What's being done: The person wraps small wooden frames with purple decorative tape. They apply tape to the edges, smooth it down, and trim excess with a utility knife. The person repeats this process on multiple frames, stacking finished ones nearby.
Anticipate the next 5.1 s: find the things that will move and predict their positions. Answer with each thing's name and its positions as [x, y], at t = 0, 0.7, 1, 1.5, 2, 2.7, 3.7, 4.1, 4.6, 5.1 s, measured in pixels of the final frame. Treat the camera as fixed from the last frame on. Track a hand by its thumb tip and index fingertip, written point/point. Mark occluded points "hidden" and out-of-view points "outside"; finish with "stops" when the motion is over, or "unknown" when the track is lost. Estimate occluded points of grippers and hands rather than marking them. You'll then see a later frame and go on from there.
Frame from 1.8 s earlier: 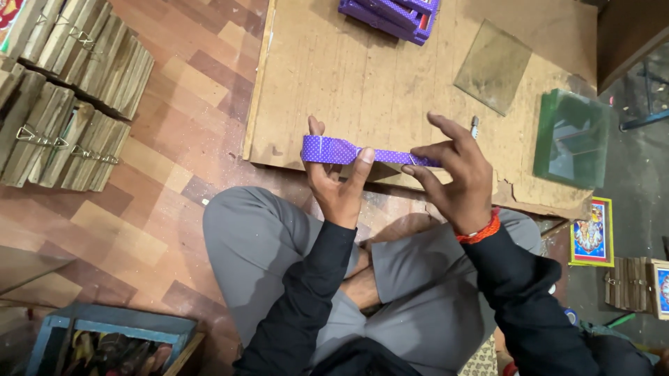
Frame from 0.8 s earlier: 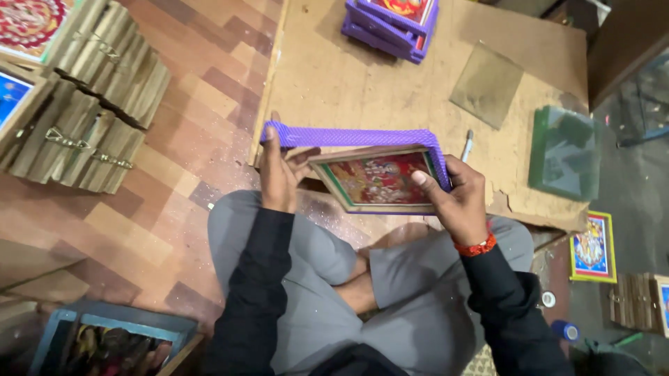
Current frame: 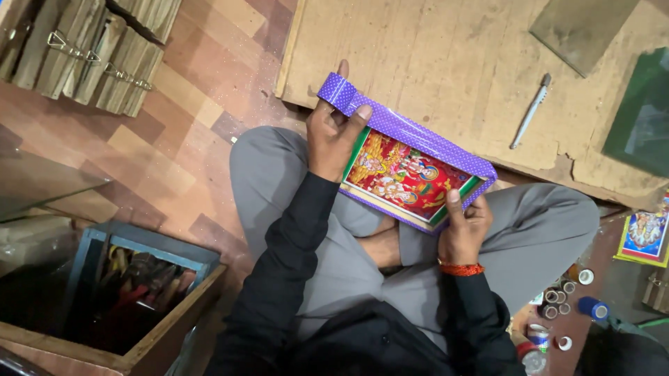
purple-edged picture frame: [408, 174] [408, 179] [409, 179] [407, 184] [399, 200] [406, 196] [393, 193] [418, 203] [455, 212] [430, 188]
purple dotted tape roll: [336, 91] [343, 98] [342, 99] [340, 104] [318, 139] [318, 144] [320, 150] [324, 143] [471, 149] [376, 95]
left hand: [367, 110]/[342, 67] [376, 116]/[352, 74] [375, 117]/[354, 77] [367, 125]/[348, 77] [363, 152]/[321, 104] [357, 151]/[320, 116] [351, 151]/[324, 123] [364, 145]/[329, 108] [483, 195]/[463, 164] [418, 127]/[386, 62]
right hand: [455, 191]/[456, 182] [484, 187]/[478, 170] [478, 194]/[465, 156] [388, 135]/[403, 133] [399, 173]/[408, 174] [480, 226]/[479, 191] [400, 198]/[397, 172] [469, 230]/[494, 220] [452, 218]/[452, 204] [455, 209]/[458, 194]

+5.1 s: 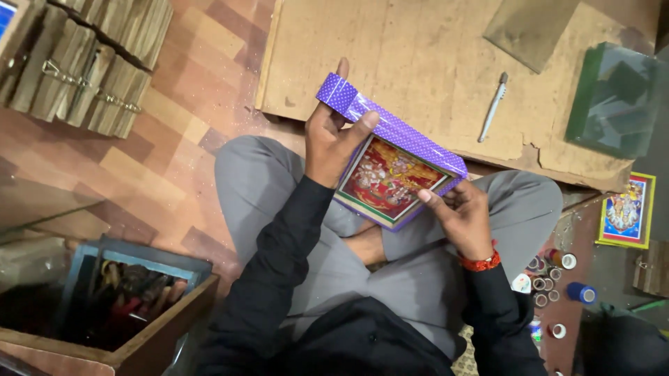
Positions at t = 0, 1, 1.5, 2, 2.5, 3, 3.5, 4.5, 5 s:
purple-edged picture frame: [395, 174] [396, 172] [395, 177] [382, 178] [393, 182] [387, 193] [389, 198] [384, 198] [393, 191]
purple dotted tape roll: [336, 92] [340, 99] [338, 98] [336, 105] [325, 111] [308, 134] [302, 149] [297, 153] [302, 137]
left hand: [374, 116]/[343, 63] [377, 111]/[341, 67] [338, 110]/[342, 71] [329, 105]/[341, 80] [372, 124]/[331, 86] [351, 149]/[314, 106] [361, 177]/[302, 120] [360, 174]/[293, 123] [366, 169]/[294, 111]
right hand: [423, 194]/[425, 180] [452, 179]/[441, 138] [382, 130]/[394, 123] [381, 139]/[383, 111] [433, 179]/[437, 148] [436, 117]/[463, 100] [418, 103]/[413, 67] [402, 108]/[403, 86] [366, 132]/[372, 106]

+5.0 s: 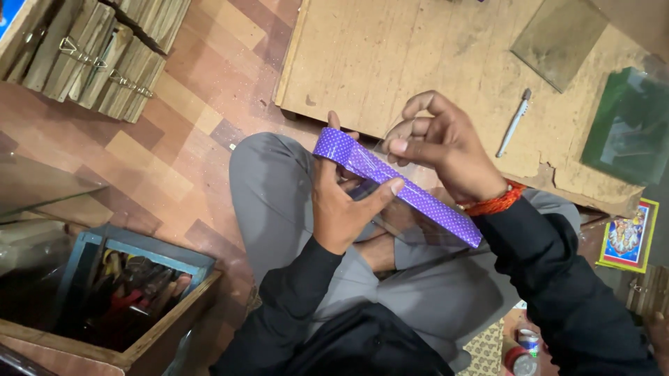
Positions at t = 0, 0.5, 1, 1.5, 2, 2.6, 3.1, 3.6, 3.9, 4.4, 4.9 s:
purple-edged picture frame: [423, 209] [420, 210] [387, 190] [403, 216] [417, 200] [424, 215] [442, 236] [421, 216] [430, 214] [429, 205] [412, 110]
purple dotted tape roll: [331, 144] [328, 146] [334, 144] [325, 91] [336, 94] [336, 94] [336, 94] [336, 94] [336, 94] [336, 94] [343, 64]
left hand: [397, 184]/[327, 117] [397, 183]/[328, 118] [358, 153]/[335, 115] [342, 96]/[329, 102] [376, 164]/[380, 181] [382, 183]/[380, 192] [423, 232]/[394, 180] [389, 201]/[359, 159] [375, 181]/[381, 169] [413, 197]/[401, 161] [350, 57]/[361, 45]
right hand: [400, 145]/[408, 120] [443, 124]/[446, 104] [408, 211]/[403, 167] [393, 222]/[383, 177] [406, 203]/[399, 161] [469, 239]/[473, 214] [439, 244]/[430, 204] [461, 242]/[459, 215] [476, 242]/[486, 226] [433, 219]/[423, 173] [430, 174]/[434, 155]

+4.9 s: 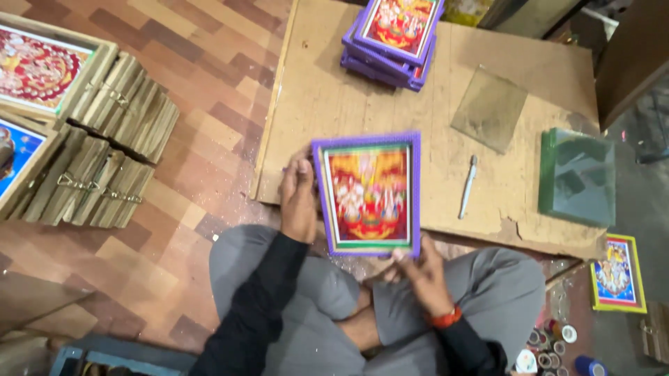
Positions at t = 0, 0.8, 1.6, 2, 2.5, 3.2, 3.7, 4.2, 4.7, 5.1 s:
purple-edged picture frame: [368, 195] [401, 23] [401, 23] [401, 23] [401, 23] [401, 23] [401, 23] [401, 23] [401, 23] hidden
purple dotted tape roll: [304, 161] [310, 119] stops
wooden frame with green-bordered picture: [40, 65] [40, 65] outside [327, 149] [353, 180] stops
clear glass sheet: hidden hidden hidden hidden hidden [425, 161] [352, 181] [370, 169] [354, 174] [349, 185]
left hand: [300, 165]/[312, 151] [319, 131]/[317, 97] [145, 5]/outside [300, 113]/[293, 106] [399, 189]/[395, 161] [324, 179]/[324, 161] [301, 173]/[310, 153] [321, 142]/[315, 125] [339, 149]/[334, 123] [307, 204]/[309, 179]
right hand: [394, 252]/[397, 232] [390, 152]/[392, 130] [452, 162]/[459, 152] [459, 126]/[475, 102] [459, 125]/[444, 101] [455, 142]/[466, 114] [395, 180]/[397, 165] [419, 176]/[443, 150] [397, 187]/[404, 169] [398, 190]/[410, 176]

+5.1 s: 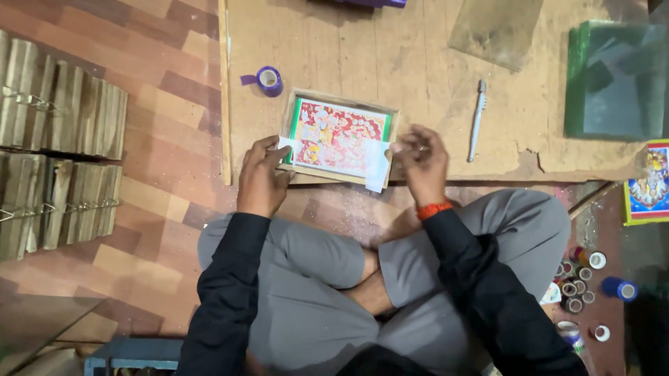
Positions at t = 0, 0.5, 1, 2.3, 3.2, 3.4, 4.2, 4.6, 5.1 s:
slim silver cutter: [477, 121] [477, 121] [477, 121] hidden [502, 211] [500, 215] [485, 243] [478, 257] [629, 337]
left hand: [292, 177]/[288, 148] [296, 187]/[291, 171] [299, 189]/[286, 155] [305, 187]/[283, 158] [305, 190]/[283, 169] [303, 213]/[286, 190] [301, 229]/[298, 223] [345, 233]/[344, 229] [369, 182]/[362, 185]
right hand: [393, 143]/[405, 123] [392, 190]/[388, 180] [392, 189]/[387, 174] [483, 117]/[490, 107] [454, 210]/[455, 202] unknown

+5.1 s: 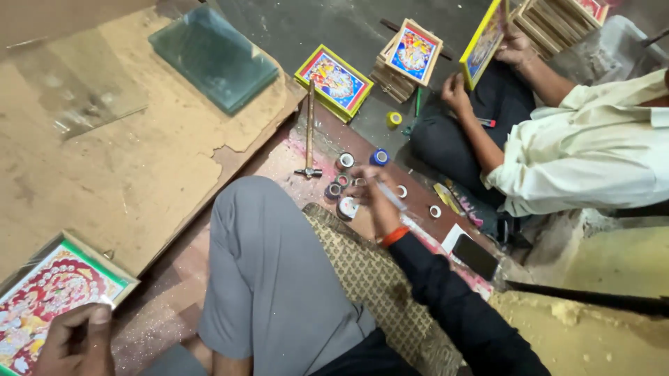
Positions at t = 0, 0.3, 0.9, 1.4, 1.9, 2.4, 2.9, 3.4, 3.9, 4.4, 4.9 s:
clear glass sheet: [56, 308] [56, 308] [61, 294] [54, 295] [50, 297] [47, 303] stops
slim silver cutter: [387, 193] [354, 199] [247, 218] [130, 273] [132, 275] [326, 135] [290, 150] [252, 166] [121, 258] [140, 278] [129, 285]
long grey metal straightedge: hidden hidden hidden hidden hidden hidden [391, 83] [223, 173] [59, 264] [77, 258] [78, 258]
left hand: [99, 309]/[105, 314] [51, 330]/[39, 327] outside outside outside [76, 292]/[59, 276] [84, 276]/[64, 252] [75, 278]/[60, 259] [109, 292]/[60, 254] [130, 295]/[67, 251] [130, 295]/[69, 250]
right hand: [369, 168]/[357, 169] [474, 54]/[443, 59] [213, 221]/[212, 206] [126, 277]/[110, 271] [126, 278]/[113, 270] [298, 132]/[305, 121] [395, 57]/[403, 64] [220, 170]/[230, 159] [95, 276]/[104, 258] [132, 279]/[122, 270] [117, 287]/[112, 274]

